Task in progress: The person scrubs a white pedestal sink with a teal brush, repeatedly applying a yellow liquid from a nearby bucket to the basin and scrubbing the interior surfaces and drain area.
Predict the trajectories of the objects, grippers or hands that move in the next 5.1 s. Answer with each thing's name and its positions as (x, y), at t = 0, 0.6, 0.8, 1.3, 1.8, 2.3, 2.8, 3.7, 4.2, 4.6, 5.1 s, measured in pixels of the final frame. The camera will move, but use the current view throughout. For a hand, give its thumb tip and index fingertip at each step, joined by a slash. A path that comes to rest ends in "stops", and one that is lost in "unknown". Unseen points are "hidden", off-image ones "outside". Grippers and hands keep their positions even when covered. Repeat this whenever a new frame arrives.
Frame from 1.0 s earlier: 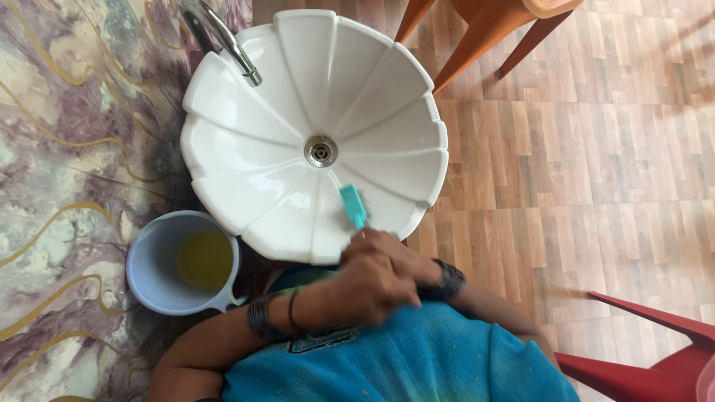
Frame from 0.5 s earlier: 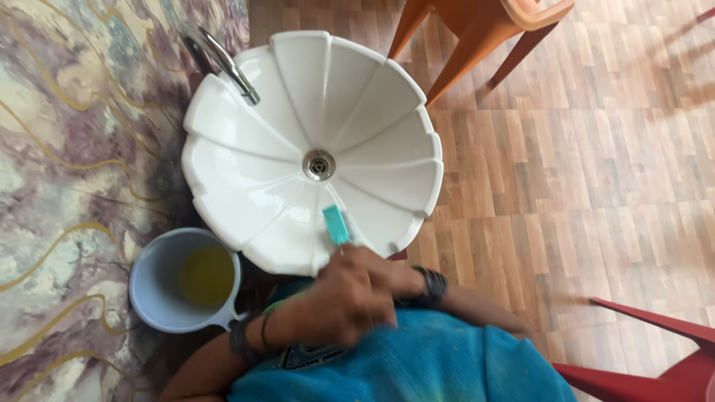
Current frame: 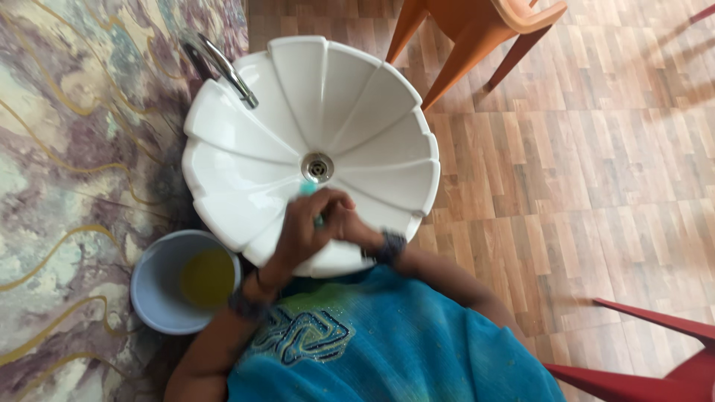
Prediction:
teal scrub brush: (311, 193) (288, 203) (269, 214) (206, 194) (288, 207) (252, 161) (246, 104) (313, 166) (328, 180) (342, 127) (383, 96)
left hand: (346, 213)/(342, 206) (332, 219)/(337, 209) (335, 256)/(335, 243) (313, 231)/(313, 219) (347, 255)/(342, 250) (306, 196)/(303, 196) (304, 155)/(300, 156) (368, 244)/(370, 202) (347, 262)/(368, 244) (341, 216)/(355, 210) (369, 208)/(375, 201)
right hand: (313, 221)/(312, 216) (292, 237)/(293, 229) (285, 259)/(284, 255) (260, 252)/(256, 247) (291, 256)/(289, 257) (275, 208)/(268, 199) (262, 165)/(254, 158) (328, 206)/(316, 203) (338, 221)/(332, 218) (334, 183)/(330, 175) (366, 159)/(365, 156)

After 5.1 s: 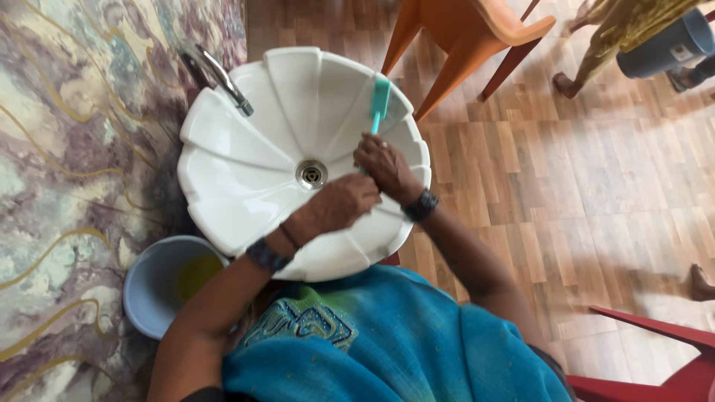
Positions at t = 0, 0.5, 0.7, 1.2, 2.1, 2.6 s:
teal scrub brush: (378, 112) (371, 161) (371, 200) (350, 183) (388, 257) (379, 244)
left hand: (367, 219)/(373, 212) (376, 227)/(388, 223) (384, 244)/(402, 238) (410, 219)/(410, 220) (434, 311)/(432, 312) (414, 283)/(410, 276)
right hand: (363, 172)/(362, 169) (365, 204)/(361, 189) (376, 236)/(370, 213) (368, 246)/(360, 229) (372, 292)/(364, 279) (361, 280)/(358, 272)

